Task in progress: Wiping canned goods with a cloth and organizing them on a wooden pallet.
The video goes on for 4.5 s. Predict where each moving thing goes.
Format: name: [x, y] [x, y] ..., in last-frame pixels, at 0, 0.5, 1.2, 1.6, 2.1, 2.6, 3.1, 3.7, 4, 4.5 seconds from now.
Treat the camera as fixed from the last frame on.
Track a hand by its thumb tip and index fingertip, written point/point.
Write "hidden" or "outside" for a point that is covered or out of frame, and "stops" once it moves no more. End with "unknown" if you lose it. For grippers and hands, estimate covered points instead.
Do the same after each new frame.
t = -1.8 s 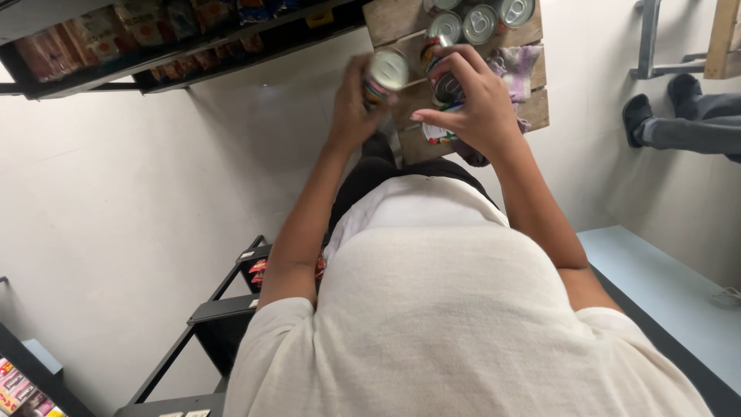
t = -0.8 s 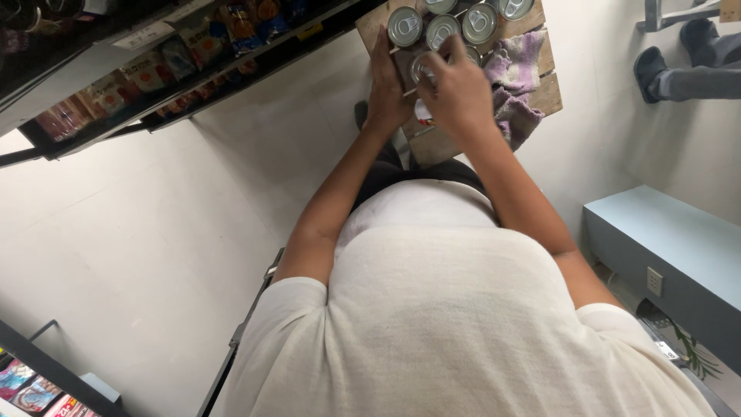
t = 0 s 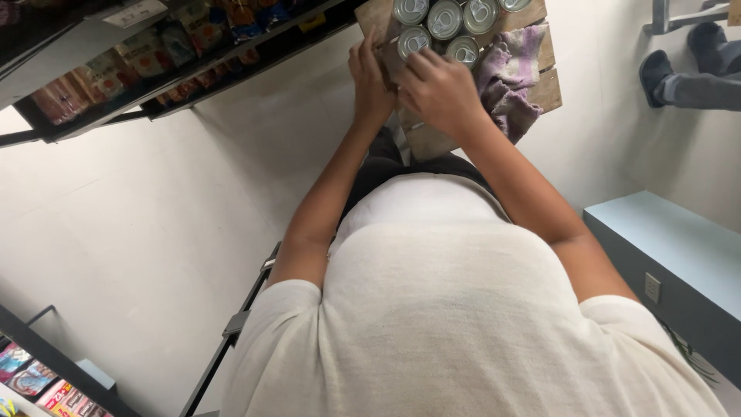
purple striped cloth: [512, 81] [512, 81] [538, 67] outside outside stops
white and red labeled can: [400, 104] [428, 86] [439, 79] hidden hidden hidden hidden hidden hidden hidden
left hand: [388, 75]/[376, 29] [416, 105]/[405, 83] [413, 99]/[409, 89] [360, 103]/[354, 91] outside outside outside outside outside outside
right hand: [406, 80]/[407, 71] [453, 88]/[447, 64] [571, 55]/[568, 26] [411, 16]/outside outside outside outside outside outside outside

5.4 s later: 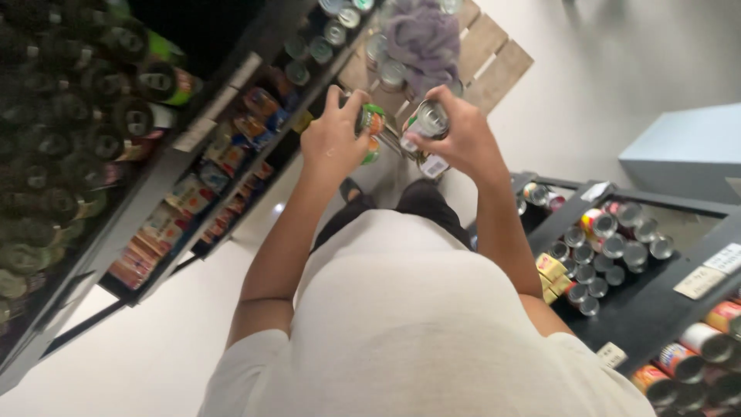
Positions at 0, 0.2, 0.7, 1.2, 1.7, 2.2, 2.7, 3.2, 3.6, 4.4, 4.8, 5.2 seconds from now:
purple striped cloth: [421, 41] [421, 41] [421, 41] [421, 41] [421, 41] [421, 41] [474, 69] [477, 68] [474, 61] [399, 88] stops
green and orange can: [369, 119] [408, 126] [452, 109] [491, 56] [485, 54] [480, 53] stops
green and orange can: [369, 151] [405, 156] [455, 145] [490, 90] [488, 86] [487, 83] stops
white labeled can: [426, 124] [508, 94] [450, 82] [447, 83] stops
white labeled can: [433, 163] [497, 136] [472, 129] [450, 124] [453, 113] stops
left hand: [365, 137]/[367, 109] [404, 140]/[413, 108] [467, 127]/[474, 85] [503, 74]/[510, 28] [532, 50]/[526, 43] [530, 62]/[513, 29] [512, 86]/[508, 39] [480, 89]/[476, 55] [483, 85]/[467, 54] outside outside outside
right hand: [408, 144]/[425, 103] [502, 97]/[535, 68] [472, 87]/[482, 46] [476, 130]/[487, 67] [563, 39]/[530, 31] [546, 52]/[517, 38] [555, 46]/[532, 27] [539, 57]/[522, 27] [545, 49]/[532, 15] outside outside outside

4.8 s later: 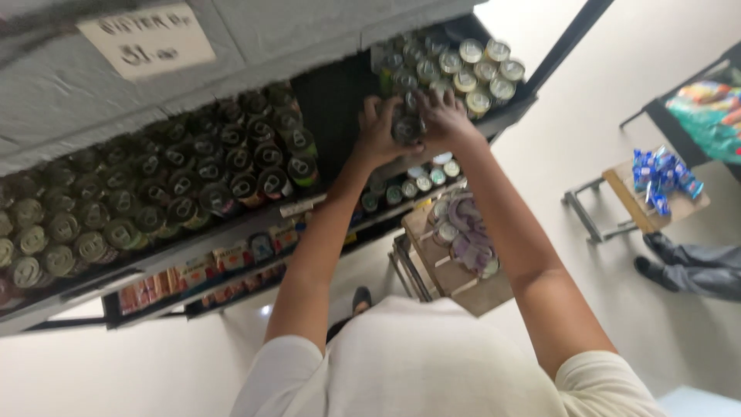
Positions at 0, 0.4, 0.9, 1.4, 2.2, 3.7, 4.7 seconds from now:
silver-topped food can: [406, 127] [398, 130] [397, 131] [426, 177] [467, 259] [500, 284] [510, 296]
silver-topped food can: hidden hidden hidden [398, 148] [462, 233] [493, 256] [510, 269]
pair of green labeled cans: hidden hidden hidden [445, 147] [555, 236] hidden hidden
left hand: [421, 155]/[401, 101] [412, 141]/[392, 127] [410, 133]/[386, 132] [451, 177]/[432, 155] [473, 266]/[475, 247] [507, 291]/[510, 270] [509, 303]/[523, 288]
right hand: [420, 140]/[419, 93] [414, 132]/[419, 89] [412, 140]/[408, 102] [431, 167]/[456, 135] [555, 222]/[586, 216] [517, 220]/[514, 225] [516, 249]/[532, 234]

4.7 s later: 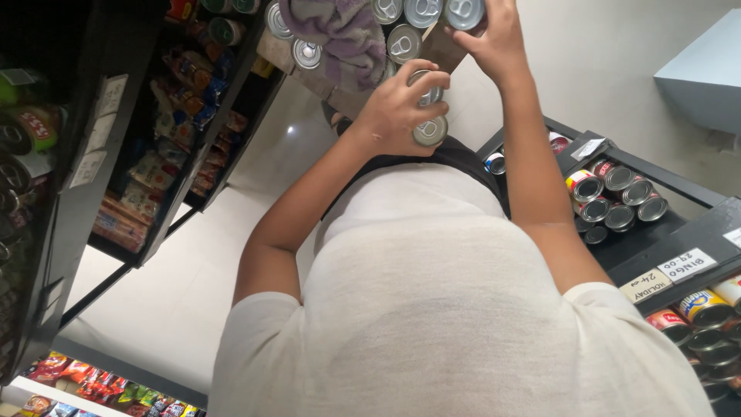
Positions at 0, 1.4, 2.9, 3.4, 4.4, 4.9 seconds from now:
green and orange can: [463, 12] outside hidden hidden hidden hidden
silver-topped food can: [428, 127] [438, 67] hidden hidden hidden hidden
silver-topped food can: [424, 87] [472, 29] hidden hidden hidden hidden
left hand: [430, 135]/[441, 112] [424, 83]/[437, 51] outside unknown
right hand: [448, 32]/outside [488, 54]/[497, 24] outside outside outside outside

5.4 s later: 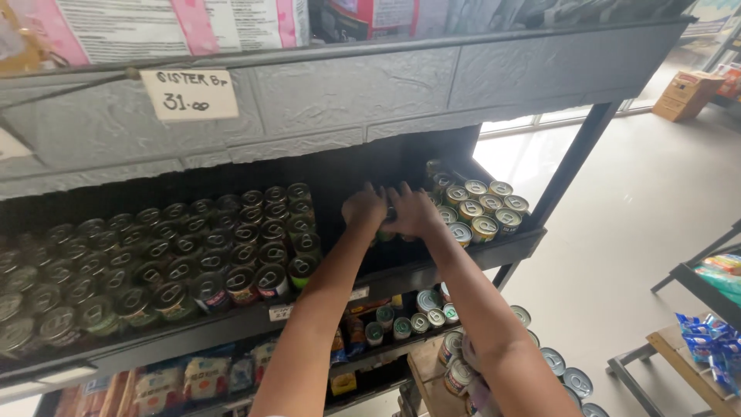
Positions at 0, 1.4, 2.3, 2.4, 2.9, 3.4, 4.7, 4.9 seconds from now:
green and orange can: hidden [407, 301] hidden hidden hidden hidden outside outside
white labeled can: hidden [404, 324] outside outside outside stops
green, yellow and orange can: hidden [470, 318] outside outside outside outside outside outside
green, yellow and orange can: hidden [449, 355] outside outside outside outside outside outside
left hand: [380, 189]/[368, 193] [415, 292]/[405, 275] outside outside outside outside outside outside
right hand: [378, 231]/[392, 190] [429, 384]/[453, 329] outside outside outside outside outside outside

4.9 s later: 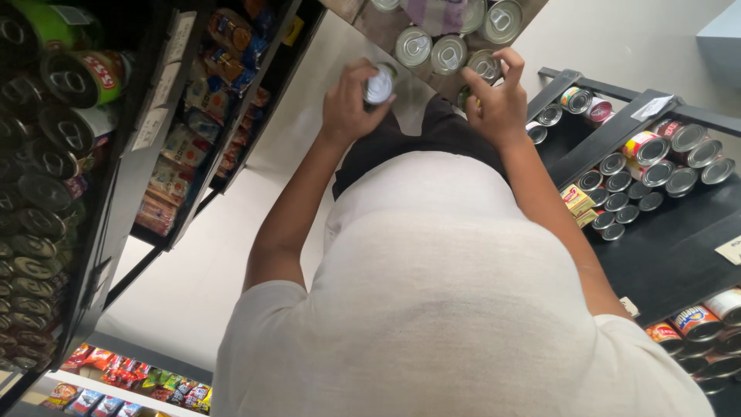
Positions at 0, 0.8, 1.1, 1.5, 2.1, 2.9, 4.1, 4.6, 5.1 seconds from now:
purple striped cloth: [440, 14] [440, 14] [440, 14] [440, 14] [440, 14] [440, 14] [440, 14] outside outside
green and orange can: [377, 86] [361, 11] [355, 9] stops
green, yellow and orange can: [468, 101] [495, 110] [510, 105] [599, 55] [604, 40] [611, 21] outside outside hidden
left hand: [392, 93]/[372, 72] [368, 31]/outside [370, 65]/[341, 44] [522, 124]/[523, 87] [545, 63]/[566, 14] [538, 68]/[568, 12] [424, 60]/[402, 37] [332, 31]/[315, 7] outside
right hand: [479, 95]/[466, 74] [502, 104]/[516, 83] [521, 102]/[536, 82] [642, 39]/[659, 30] outside [648, 6]/outside outside outside outside

